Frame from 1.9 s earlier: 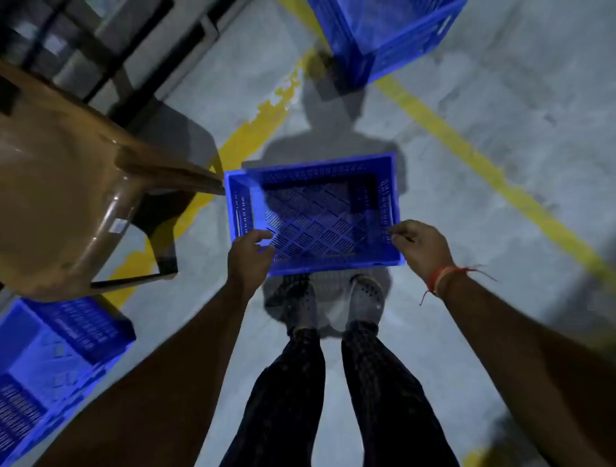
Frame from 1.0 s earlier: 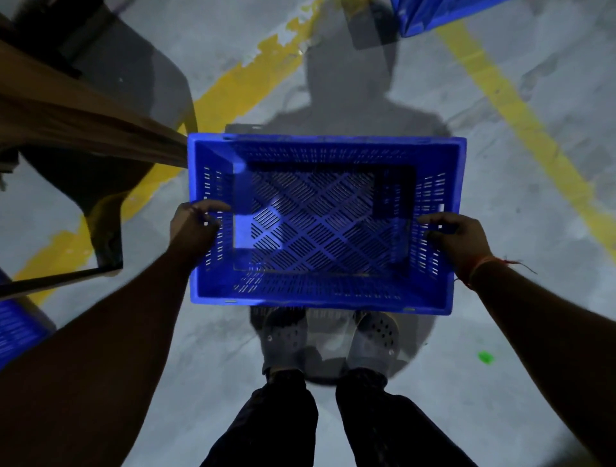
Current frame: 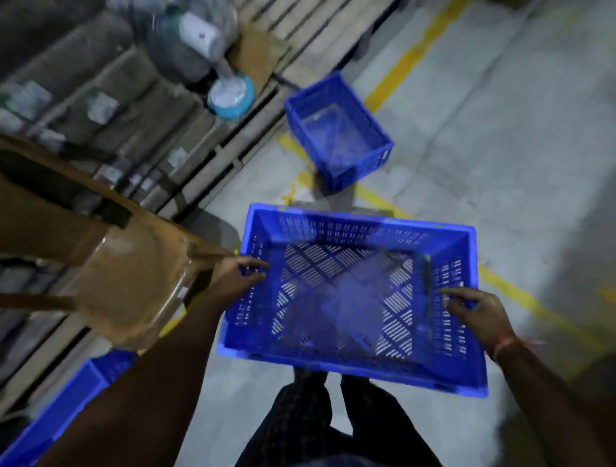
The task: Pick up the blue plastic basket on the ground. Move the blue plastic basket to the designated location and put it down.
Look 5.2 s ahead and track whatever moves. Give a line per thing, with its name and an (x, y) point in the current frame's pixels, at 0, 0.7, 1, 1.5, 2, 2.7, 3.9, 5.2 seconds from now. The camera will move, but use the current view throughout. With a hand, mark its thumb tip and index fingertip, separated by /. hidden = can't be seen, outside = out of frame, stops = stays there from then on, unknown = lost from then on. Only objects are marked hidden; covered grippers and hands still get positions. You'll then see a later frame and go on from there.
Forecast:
blue plastic basket: (352, 297) (409, 363) outside outside outside outside outside outside
left hand: (264, 277)/(268, 268) (343, 262)/(349, 261) (373, 336)/(379, 340) outside outside outside outside outside
right hand: (446, 305)/(442, 290) outside outside outside outside outside outside outside

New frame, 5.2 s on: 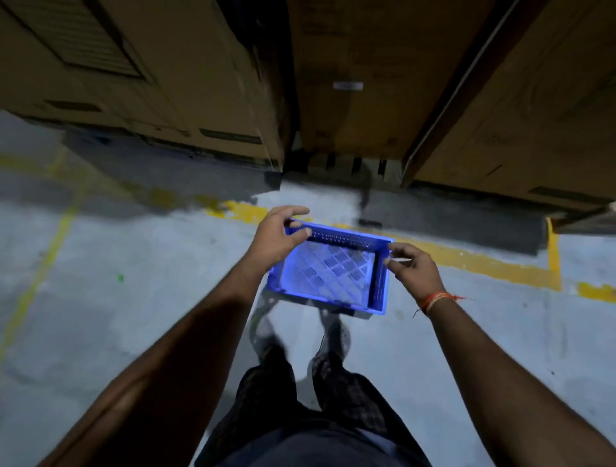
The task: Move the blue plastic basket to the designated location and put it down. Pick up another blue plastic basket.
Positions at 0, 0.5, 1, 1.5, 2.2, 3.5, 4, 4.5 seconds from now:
left hand: (306, 237)/(307, 218) (195, 352)/(195, 325) outside outside outside outside outside outside
right hand: (386, 265)/(387, 252) (281, 316)/(275, 297) outside outside outside outside outside outside

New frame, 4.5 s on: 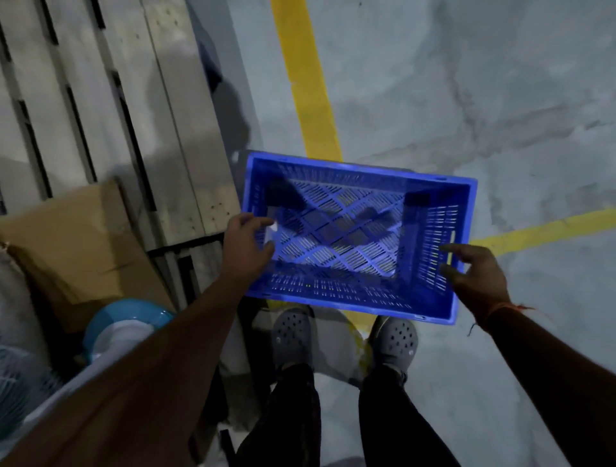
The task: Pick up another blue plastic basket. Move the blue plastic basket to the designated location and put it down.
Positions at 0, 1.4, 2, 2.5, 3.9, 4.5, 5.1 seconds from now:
blue plastic basket: (354, 237) (441, 319) outside hidden hidden outside outside
left hand: (271, 245)/(268, 226) (286, 303)/(311, 290) unknown
right hand: (441, 271)/(442, 252) outside unknown

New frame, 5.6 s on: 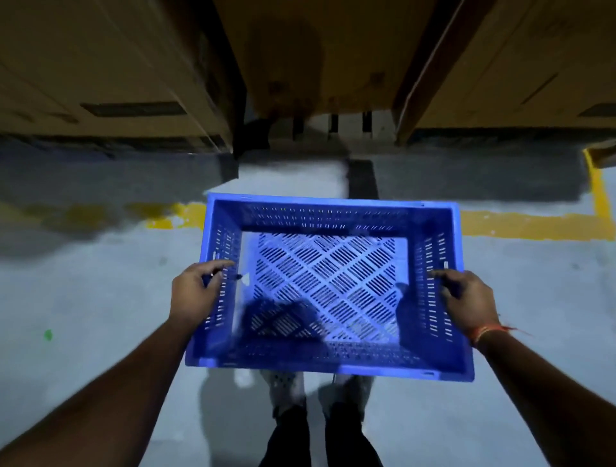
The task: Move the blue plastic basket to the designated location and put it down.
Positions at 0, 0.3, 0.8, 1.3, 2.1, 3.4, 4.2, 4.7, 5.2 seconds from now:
blue plastic basket: (330, 286) (321, 271) (322, 274) (327, 273) (324, 267) (324, 272) (322, 267) (313, 267) (314, 269)
left hand: (220, 275)/(231, 263) (232, 265)/(240, 255) (231, 265)/(243, 252) (233, 263)/(244, 252) (226, 260)/(238, 249) (228, 262)/(239, 255) stops
right hand: (447, 295)/(433, 277) (422, 273)/(409, 259) (424, 277)/(412, 262) (424, 278)/(411, 260) (413, 266)/(405, 253) (414, 279)/(405, 267) (416, 281)/(407, 268) stops

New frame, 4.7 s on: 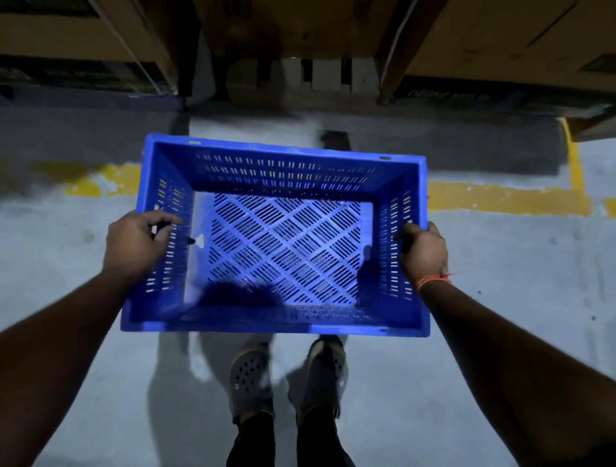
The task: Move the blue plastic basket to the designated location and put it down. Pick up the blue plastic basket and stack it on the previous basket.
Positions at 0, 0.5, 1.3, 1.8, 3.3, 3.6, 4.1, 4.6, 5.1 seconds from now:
blue plastic basket: (281, 236) (283, 239) (289, 241) (289, 241) (289, 241) (289, 241) (299, 247) (306, 256) (303, 253)
left hand: (167, 229)/(179, 221) (167, 228)/(178, 219) (30, 414)/(89, 351) unknown
right hand: (410, 249)/(398, 238) (407, 252)/(397, 241) (379, 365)/(375, 305) unknown

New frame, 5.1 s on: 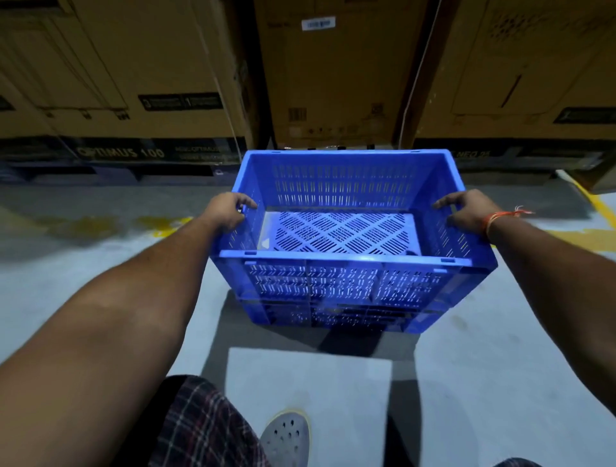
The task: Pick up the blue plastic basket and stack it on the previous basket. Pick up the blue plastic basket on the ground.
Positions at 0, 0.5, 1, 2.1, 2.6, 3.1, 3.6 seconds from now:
blue plastic basket: (348, 227) (343, 227) (346, 227) (385, 60) stops
left hand: (235, 217)/(253, 208) (233, 218)/(252, 206) (240, 223)/(254, 211) outside unknown

